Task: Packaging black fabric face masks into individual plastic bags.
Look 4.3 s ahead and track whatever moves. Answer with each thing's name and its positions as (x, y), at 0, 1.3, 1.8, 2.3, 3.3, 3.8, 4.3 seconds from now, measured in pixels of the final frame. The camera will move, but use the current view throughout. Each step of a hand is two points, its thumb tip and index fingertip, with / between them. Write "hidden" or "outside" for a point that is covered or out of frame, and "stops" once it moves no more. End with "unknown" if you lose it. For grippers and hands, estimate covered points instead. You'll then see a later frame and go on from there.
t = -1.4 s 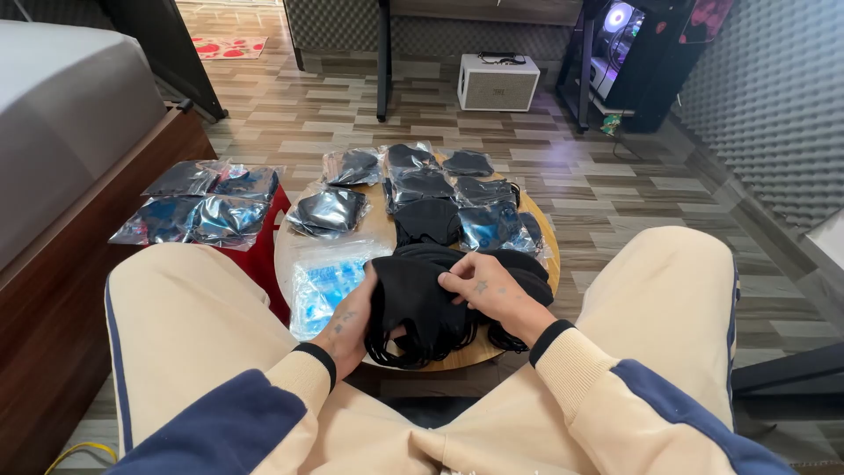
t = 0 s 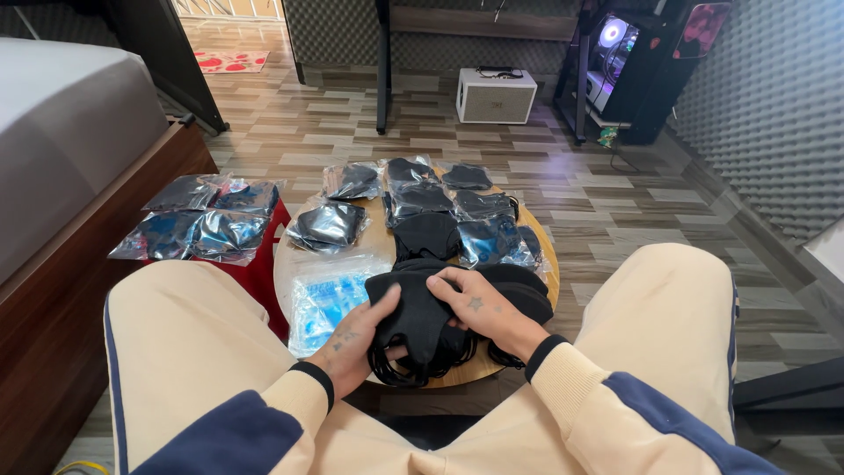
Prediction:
stack of black fabric masks: (414, 317) (374, 311) (393, 318) (405, 318) (412, 317) (379, 315) (383, 315)
black fabric mask: hidden (461, 287) (415, 309) (410, 312) hidden hidden hidden
left hand: (394, 287)/(414, 300) (352, 295)/(362, 300) (376, 293)/(390, 299) (348, 266)/(401, 284) (353, 263)/(387, 258) (361, 298)/(373, 307) (366, 297)/(374, 310)
right hand: (431, 280)/(425, 294) (503, 262)/(496, 261) (442, 281)/(440, 281) (443, 290)/(447, 305) (436, 283)/(435, 304) (458, 295)/(466, 289) (471, 300)/(482, 295)

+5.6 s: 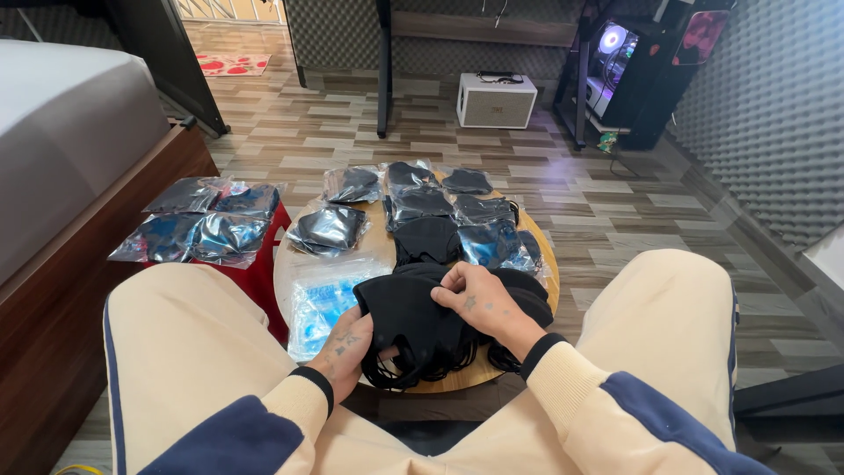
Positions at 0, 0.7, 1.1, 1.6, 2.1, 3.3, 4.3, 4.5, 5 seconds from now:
stack of black fabric masks: (398, 323) (414, 318) (414, 317) (399, 323) (378, 319) (380, 323) (412, 327) stops
black fabric mask: hidden hidden hidden hidden (440, 310) (406, 319) hidden hidden hidden
left hand: (391, 302)/(401, 304) (371, 272)/(397, 266) (374, 270)/(394, 262) (387, 294)/(382, 307) (365, 294)/(354, 308) (363, 300)/(353, 304) (387, 280)/(385, 299) (377, 272)/(396, 276) (368, 271)/(394, 268)
right hand: (436, 296)/(445, 296) (439, 288)/(436, 309) (435, 283)/(432, 308) (435, 285)/(441, 293) (457, 310)/(475, 289) (438, 298)/(430, 298) (435, 288)/(438, 293) (436, 288)/(436, 311) (435, 282)/(435, 309)

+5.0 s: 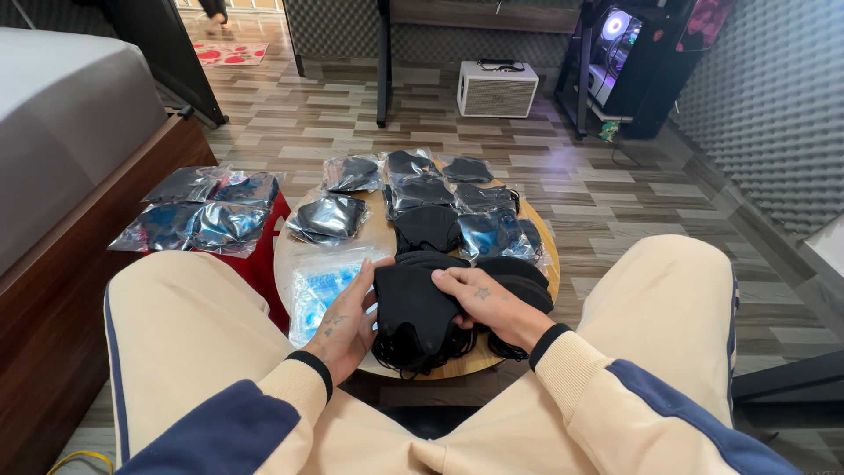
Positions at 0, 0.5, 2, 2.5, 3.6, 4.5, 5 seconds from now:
stack of black fabric masks: (414, 311) (379, 306) (381, 306) (376, 305) (401, 311) (410, 310) (379, 307)
black fabric mask: hidden (439, 299) (443, 290) (456, 267) (406, 303) hidden hidden
left hand: (367, 257)/(394, 255) (369, 286)/(355, 298) (372, 288)/(355, 296) (365, 286)/(351, 294) (359, 244)/(383, 272) (366, 255)/(392, 255) (365, 289)/(351, 299)
right hand: (436, 270)/(435, 297) (454, 286)/(463, 280) (481, 281)/(482, 277) (498, 256)/(495, 250) (435, 282)/(443, 281) (433, 275)/(430, 297) (464, 282)/(476, 276)

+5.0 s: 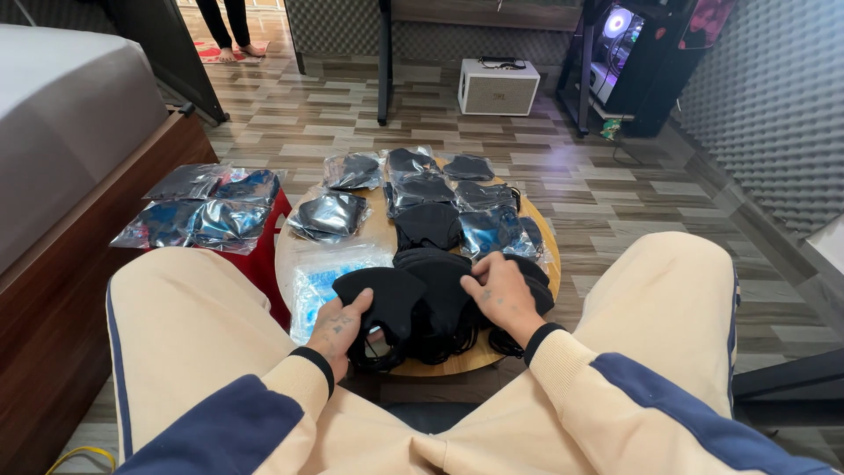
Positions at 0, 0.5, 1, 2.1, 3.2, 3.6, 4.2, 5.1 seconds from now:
stack of black fabric masks: (381, 303) (384, 303) (372, 297) (404, 301) (427, 291) (443, 287) (444, 293) (441, 279)
clear plastic bag: hidden hidden hidden hidden hidden (347, 295) (343, 296) (326, 239)
black fabric mask: (442, 296) (444, 291) (460, 275) (409, 295) hidden hidden hidden hidden
left hand: (367, 286)/(353, 296) (372, 283)/(348, 294) (361, 281)/(336, 289) (380, 268)/(376, 275) (396, 286)/(394, 280) (337, 279)/(320, 281) (310, 277)/(292, 288) (342, 251)/(331, 256)
right hand: (466, 279)/(478, 273) (473, 285)/(484, 283) (503, 254)/(499, 253) (439, 272)/(448, 279) (435, 264)/(454, 268) (450, 274)/(469, 272) (453, 283)/(469, 279) (453, 275)/(453, 268)

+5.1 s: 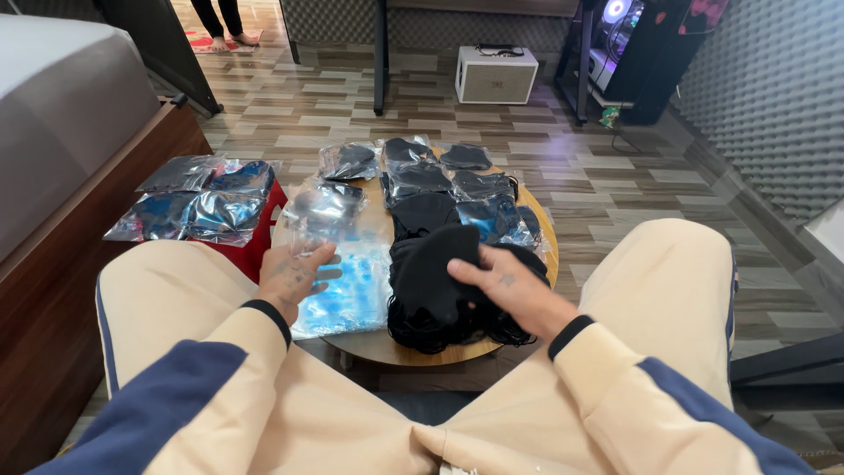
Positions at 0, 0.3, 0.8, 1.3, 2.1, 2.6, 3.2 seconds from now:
stack of black fabric masks: (437, 270) (476, 223) (473, 236) (456, 272) (437, 298) (436, 274) (394, 230)
clear plastic bag: (320, 231) (391, 273) (415, 287) (428, 300) (435, 301) (436, 274) (394, 225)
left hand: (337, 242)/(326, 248) (374, 275)/(367, 269) (404, 280)/(397, 273) (426, 292)/(418, 287) (424, 243)/(399, 210) (424, 265)/(418, 260) (373, 216)/(367, 223)
right hand: (448, 265)/(448, 259) (482, 211)/(482, 205) (478, 230)/(476, 225) (456, 275)/(458, 268) (466, 291)/(463, 286) (465, 258)/(467, 264) (510, 234)/(505, 242)

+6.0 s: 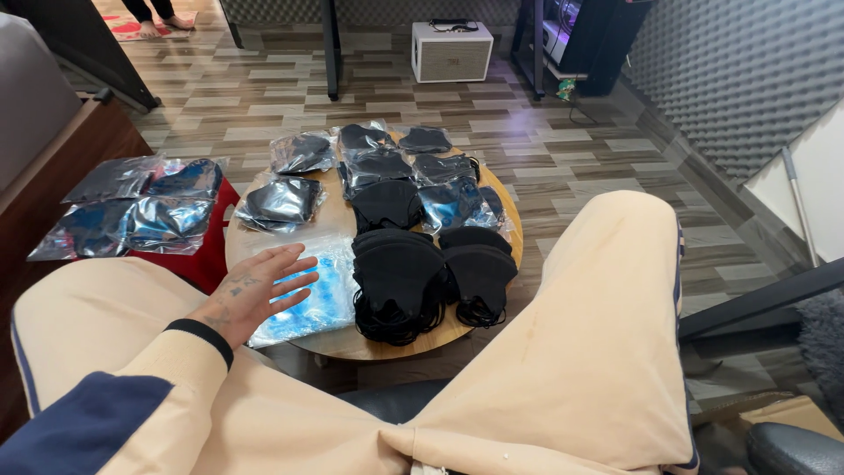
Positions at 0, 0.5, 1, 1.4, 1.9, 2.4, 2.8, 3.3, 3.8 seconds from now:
black fabric mask: (398, 274) (398, 274) (398, 274) (398, 274) (398, 274) (397, 270) (387, 254) (325, 281) (334, 288)
left hand: (292, 248)/(294, 249) (298, 259)/(302, 260) (303, 263)/(304, 265) (319, 266)/(326, 266) (326, 282)/(332, 283) (330, 286)/(338, 286) (351, 255)/(338, 263) (316, 274)/(299, 284) (323, 277)/(304, 288)

